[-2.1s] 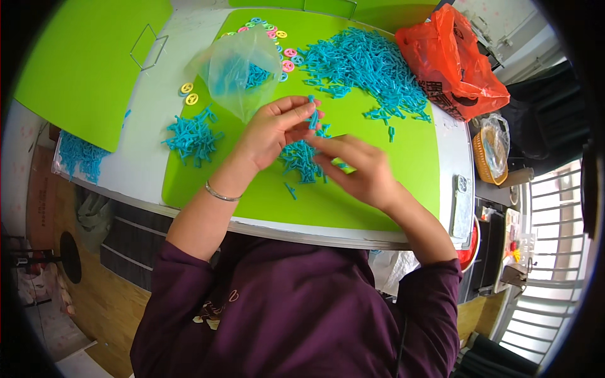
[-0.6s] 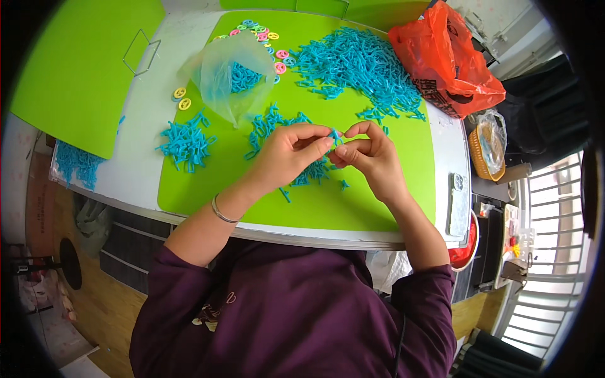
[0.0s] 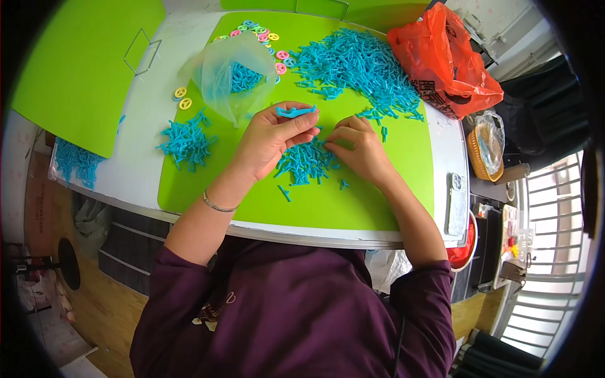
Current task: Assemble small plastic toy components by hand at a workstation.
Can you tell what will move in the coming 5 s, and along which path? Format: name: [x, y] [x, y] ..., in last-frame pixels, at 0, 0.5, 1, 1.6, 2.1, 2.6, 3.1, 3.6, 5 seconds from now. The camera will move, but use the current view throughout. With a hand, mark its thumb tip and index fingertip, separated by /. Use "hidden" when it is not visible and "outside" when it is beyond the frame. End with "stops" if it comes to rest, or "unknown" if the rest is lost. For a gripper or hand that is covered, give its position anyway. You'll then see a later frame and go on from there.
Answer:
blue plastic toy bike frame: [295, 112] [324, 131] [332, 161] [334, 162] [330, 157] [333, 155] [336, 155] [318, 112] [333, 134]
left hand: [308, 117]/[310, 110] [324, 146]/[326, 124] [329, 155]/[334, 148] [328, 154]/[333, 146] [325, 143]/[326, 141] [328, 144]/[326, 144] [330, 140]/[330, 141] [312, 122]/[318, 123] [326, 141]/[335, 137]
right hand: [334, 145]/[332, 135] [349, 149]/[353, 142] [344, 154]/[342, 146] [352, 143]/[346, 142] [347, 141]/[342, 138] [348, 139]/[344, 137] [353, 138]/[349, 137] [348, 161]/[353, 157] [352, 144]/[347, 142]

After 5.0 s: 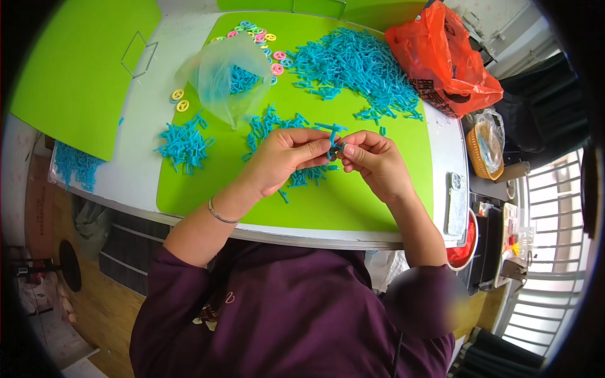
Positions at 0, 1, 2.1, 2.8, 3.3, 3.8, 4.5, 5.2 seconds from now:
blue plastic toy bike frame: hidden hidden [328, 145] [321, 135] [321, 133] [323, 134] [322, 139] [315, 129]
blue plastic toy handlebar: hidden hidden hidden [341, 139] [335, 144] [336, 141] [328, 148] hidden
left hand: [324, 142]/[333, 138] [332, 147]/[334, 137] [322, 149]/[327, 146] [314, 134]/[321, 130] [315, 135]/[323, 130] [318, 136]/[325, 133] [318, 142]/[320, 137] [317, 137]/[324, 127]
right hand: [350, 145]/[345, 143] [343, 144]/[339, 143] [344, 144]/[338, 133] [346, 140]/[344, 134] [344, 143]/[340, 140] [343, 143]/[336, 139] [336, 149]/[331, 145] [351, 130]/[348, 124]

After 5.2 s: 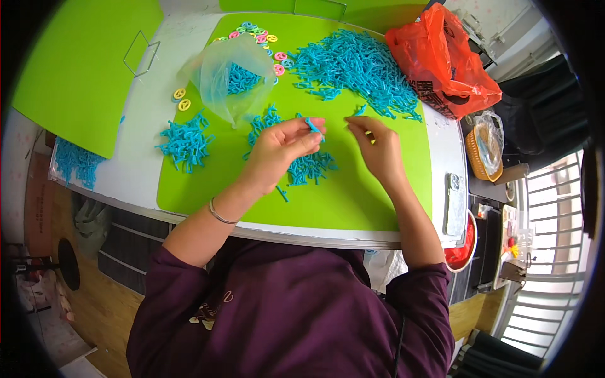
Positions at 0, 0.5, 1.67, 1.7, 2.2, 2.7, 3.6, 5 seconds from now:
blue plastic toy bike frame: [314, 129] [325, 151] [289, 111] [276, 106] [259, 102] [280, 116] [322, 157] [321, 162]
left hand: [316, 136]/[323, 127] [322, 147]/[335, 142] [297, 118]/[302, 121] [288, 111]/[292, 113] [276, 105]/[272, 96] [298, 124]/[294, 115] [315, 152]/[319, 143] [310, 161]/[311, 156]
right hand: [350, 130]/[347, 124] [356, 133]/[356, 126] [334, 143]/[330, 129] [334, 137]/[330, 125] [311, 126]/[311, 118] [323, 116]/[321, 110] [356, 124]/[349, 116] [331, 154]/[331, 151]

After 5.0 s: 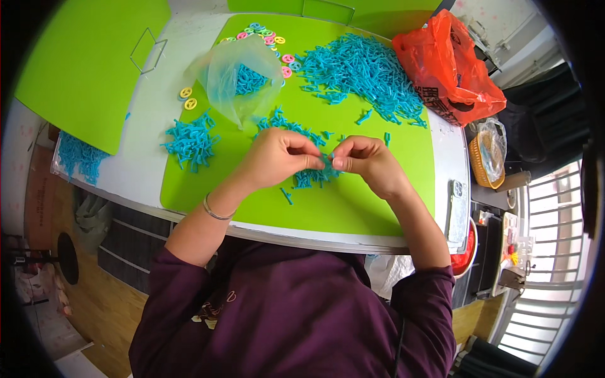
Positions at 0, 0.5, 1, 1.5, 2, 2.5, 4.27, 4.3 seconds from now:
small pile of assembled blue plastic parts: [191, 141] [191, 141] [199, 135] [166, 139] [146, 146] stops
blue plastic toy bike frame: [363, 117] [363, 117] [363, 117] [363, 117] [366, 123] [338, 140] [283, 114] [284, 114]
left hand: [317, 164]/[317, 159] [311, 155]/[306, 150] [216, 136]/[196, 115] [180, 141]/[175, 128] [202, 129]/[194, 105] [326, 129]/[330, 135] [279, 98]/[292, 97] [278, 98]/[291, 97]
right hand: [338, 158]/[338, 155] [336, 150]/[330, 148] [359, 125]/[349, 124] [357, 130]/[356, 122] [371, 124]/[370, 114] [338, 145]/[343, 130] [319, 159]/[315, 153] [319, 159]/[314, 153]

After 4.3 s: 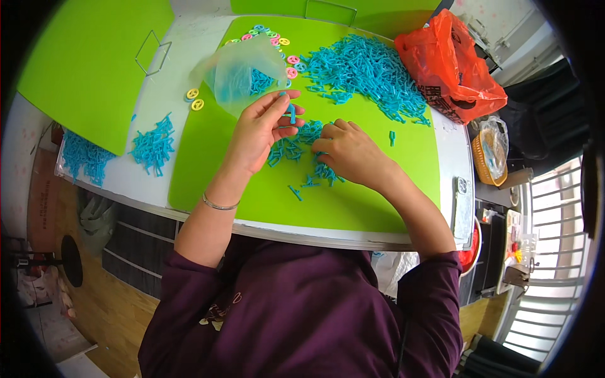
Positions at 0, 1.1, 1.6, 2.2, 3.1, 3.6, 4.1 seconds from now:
blue plastic toy bike frame: [292, 113] [331, 146] [336, 145] [334, 143] [312, 117] [300, 113] [325, 128]
left hand: [285, 98]/[297, 97] [324, 140]/[335, 140] [329, 144]/[340, 141] [325, 139]/[339, 137] [304, 116]/[314, 116] [308, 120]/[310, 111] [329, 148]/[322, 116]
right hand: [325, 158]/[321, 152] [351, 144]/[347, 133] [352, 145]/[349, 135] [354, 145]/[350, 134] [356, 133]/[358, 120] [349, 147]/[350, 139] [356, 139]/[353, 134]

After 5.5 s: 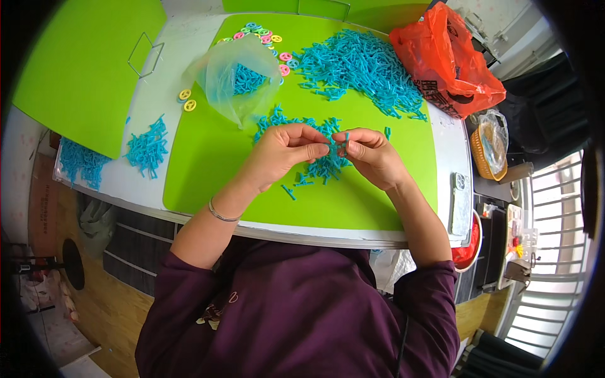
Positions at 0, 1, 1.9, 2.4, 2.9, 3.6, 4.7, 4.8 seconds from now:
blue plastic toy bike frame: [334, 155] [326, 158] [315, 121] [312, 118] [323, 126] [316, 123] [322, 126] [310, 116]
tiny blue plastic toy seat: [347, 137] [332, 143] hidden hidden hidden hidden hidden hidden
left hand: [324, 150]/[325, 144] [318, 153]/[319, 149] [311, 128]/[316, 129] [305, 122]/[311, 121] [312, 132]/[320, 128] [311, 131]/[316, 127] [319, 134]/[320, 129] [310, 124]/[312, 122]
right hand: [351, 145]/[341, 138] [338, 149]/[338, 145] [338, 118]/[338, 112] [349, 121]/[343, 117] [345, 129]/[337, 127] [339, 134]/[332, 133] [341, 123]/[335, 123] [345, 118]/[338, 117]

